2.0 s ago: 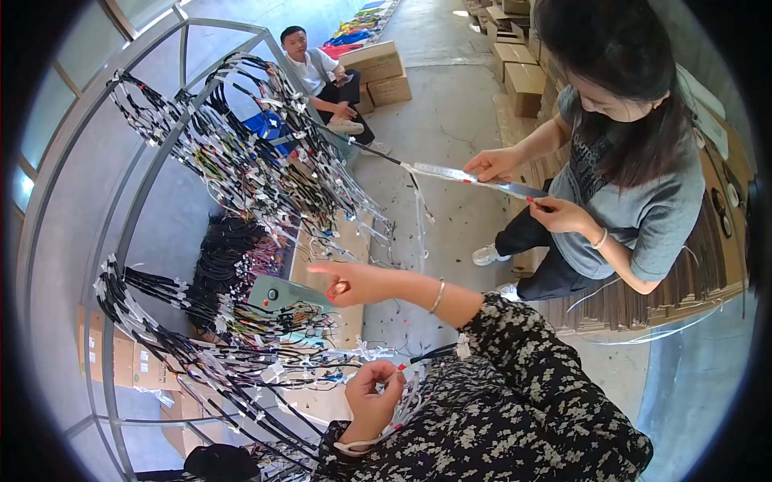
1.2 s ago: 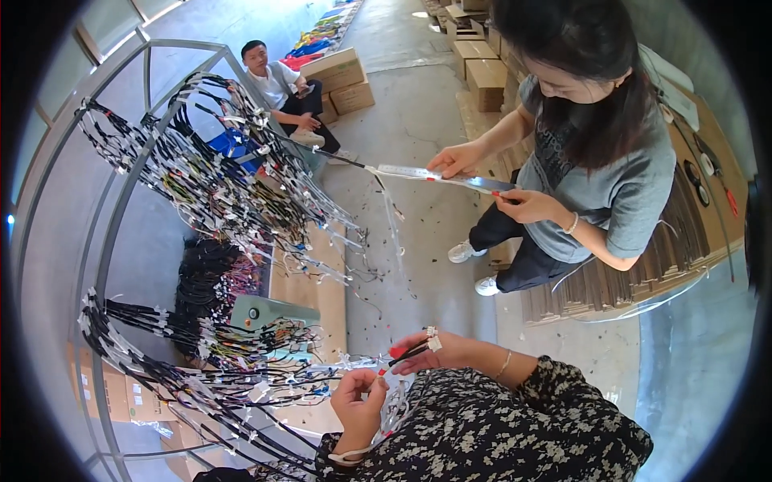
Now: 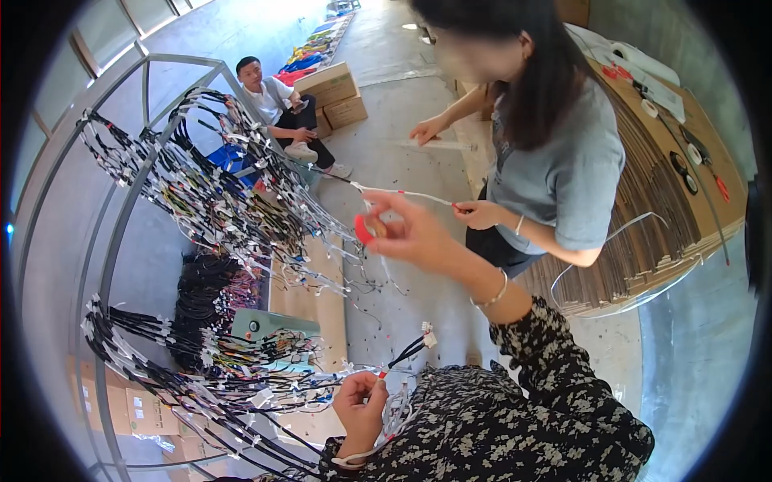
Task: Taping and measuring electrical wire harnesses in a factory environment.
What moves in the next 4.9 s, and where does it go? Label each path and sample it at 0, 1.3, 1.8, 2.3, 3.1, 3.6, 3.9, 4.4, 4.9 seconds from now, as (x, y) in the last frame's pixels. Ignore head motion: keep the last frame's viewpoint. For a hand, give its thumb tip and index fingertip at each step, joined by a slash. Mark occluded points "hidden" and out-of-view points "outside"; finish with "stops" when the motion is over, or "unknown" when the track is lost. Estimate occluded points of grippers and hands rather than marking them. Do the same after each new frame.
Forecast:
wire harness with white-wrapped branch and red tape marks: (382, 375) (399, 382) (397, 379) (398, 377) (401, 378) (398, 375) (397, 378) (399, 374) (403, 368)
red tape roll: (368, 229) (406, 379) (410, 383) (412, 379) (415, 384) (413, 382) (413, 383) (416, 382) (418, 379)
left hand: (381, 379)/(375, 379) (396, 389)/(391, 382) (392, 386)/(384, 380) (394, 384)/(386, 380) (395, 386)/(389, 379) (395, 385)/(389, 378) (396, 384)/(393, 377) (397, 381)/(398, 368) (397, 376)/(398, 365)
right hand: (374, 249)/(366, 195) (414, 396)/(394, 366) (417, 402)/(397, 371) (416, 400)/(397, 364) (422, 405)/(399, 373) (419, 405)/(394, 372) (415, 406)/(393, 376) (416, 404)/(394, 375) (413, 400)/(409, 369)

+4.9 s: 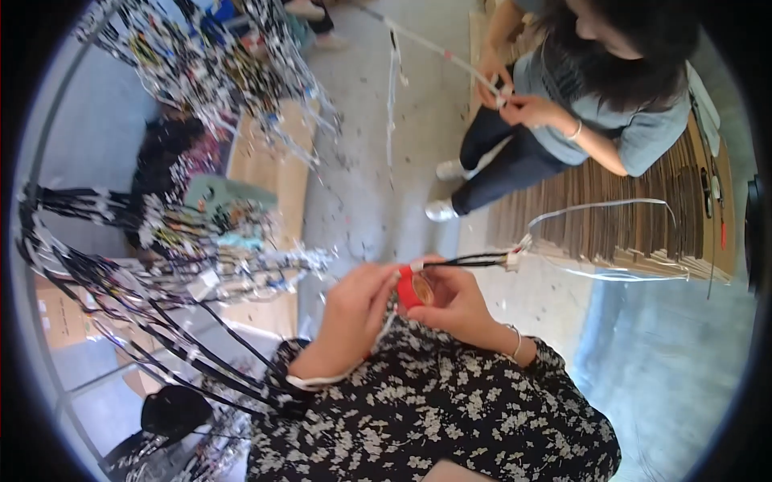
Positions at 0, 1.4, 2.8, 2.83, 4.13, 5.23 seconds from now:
wire harness with white-wrapped branch and red tape marks: (401, 272) (404, 252) (414, 260) (417, 261) (374, 234) (444, 260)
red tape roll: (415, 289) (382, 249) (389, 259) (393, 258) hidden (699, 244)
left hand: (392, 281)/(395, 267) (393, 273)/(396, 259) (400, 280)/(401, 272) (405, 284)/(406, 280) (377, 242)/(367, 258) (444, 266)/(441, 263)
right hand: (407, 316)/(405, 275) (409, 296)/(400, 250) (432, 308)/(423, 290) (433, 307)/(432, 278) (472, 369)/(458, 371) (704, 214)/(708, 218)

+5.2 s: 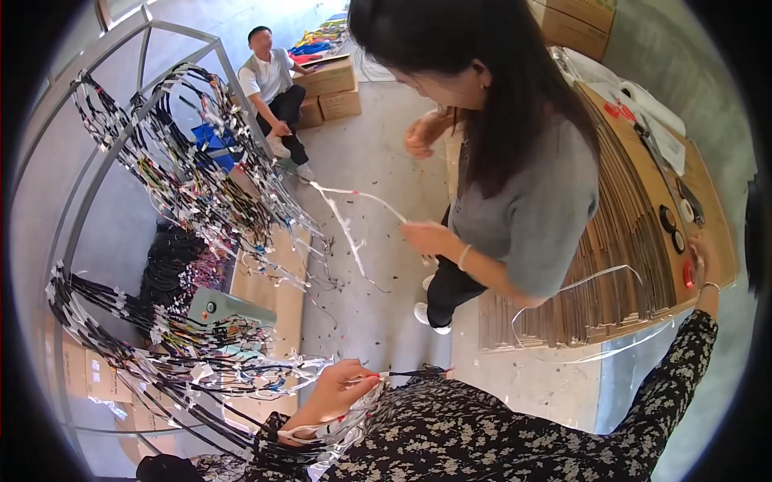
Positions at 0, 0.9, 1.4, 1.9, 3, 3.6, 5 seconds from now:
wire harness with white-wrapped branch and red tape marks: (376, 376) (400, 427) (396, 446) (362, 429) (374, 433) (378, 439) (352, 432)
long steel ruler with red tip: (667, 193) (630, 381) (324, 384) (348, 379) (399, 429) (406, 432) (384, 433)
left hand: (374, 382)/(375, 378) (387, 427)/(395, 423) (377, 450)/(383, 445) (330, 417)/(336, 403) (318, 422)/(319, 407) (315, 429)/(325, 420) (329, 423)/(331, 423)
right hand: (690, 239)/(694, 240) (578, 448)/(582, 430) (339, 418)/(336, 414) (379, 433)/(369, 439) (434, 446)/(448, 445) (448, 444)/(470, 435) (372, 438)/(381, 437)

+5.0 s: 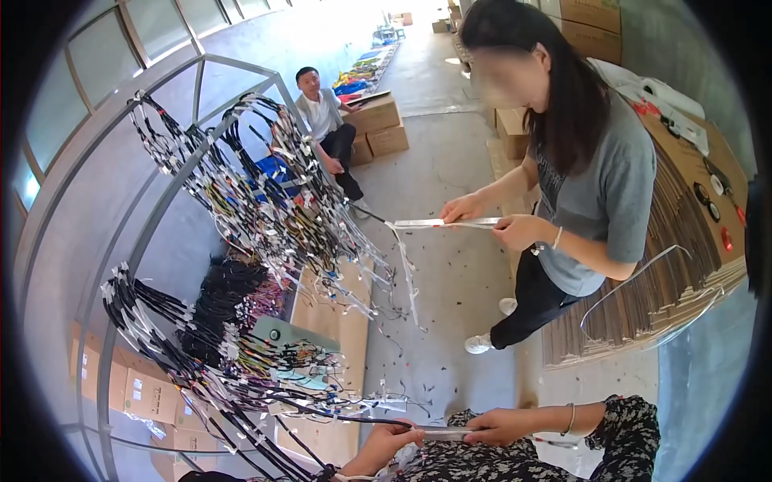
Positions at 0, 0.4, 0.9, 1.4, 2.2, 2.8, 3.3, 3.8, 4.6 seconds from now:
wire harness with white-wrapped branch and red tape marks: (444, 436) (449, 437) (467, 440) (474, 427) (485, 448) (488, 454) stops
long steel ruler with red tip: (476, 434) (478, 433) (505, 434) (524, 425) (540, 442) stops
left hand: (420, 429)/(421, 430) (423, 430)/(424, 428) (422, 434)/(424, 436) (394, 424)/(395, 422) (372, 417)/(372, 418) (371, 419)/(374, 421) (365, 413)/(367, 420) (360, 413)/(367, 416) (364, 420)/(368, 420)
right hand: (466, 439)/(472, 440) (476, 439)/(461, 446) (515, 441)/(510, 446) (556, 423)/(541, 425) (568, 448)/(570, 445) (571, 457)/(578, 450) stops

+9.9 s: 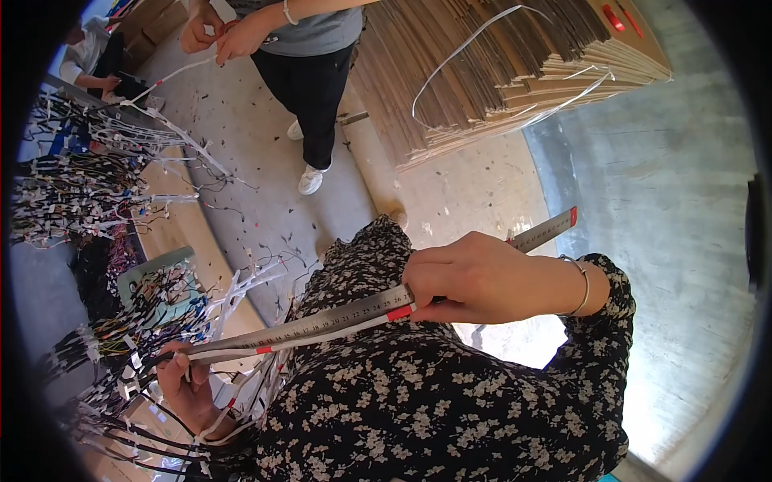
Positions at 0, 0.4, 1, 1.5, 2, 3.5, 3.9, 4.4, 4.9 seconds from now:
wire harness with white-wrapped branch and red tape marks: (305, 340) (305, 340) (294, 337) (296, 335) (298, 322) (289, 323) stops
long steel ruler with red tip: (385, 301) (385, 301) (375, 297) (383, 295) (388, 278) (364, 286) (365, 283) stops
left hand: (174, 353)/(185, 353) (174, 353)/(185, 353) (168, 353)/(176, 349) (197, 349)/(195, 345) (195, 336)/(197, 333) (166, 338)/(174, 329) (168, 336)/(174, 336) (167, 337)/(175, 331) (164, 335)/(175, 329)
right hand: (422, 316)/(433, 298) (423, 317)/(428, 292) (419, 314)/(422, 287) (428, 309)/(426, 292) (430, 292)/(429, 274) (421, 289)/(413, 255) (421, 286)/(415, 254) (424, 290)/(418, 260) (422, 291)/(415, 262)

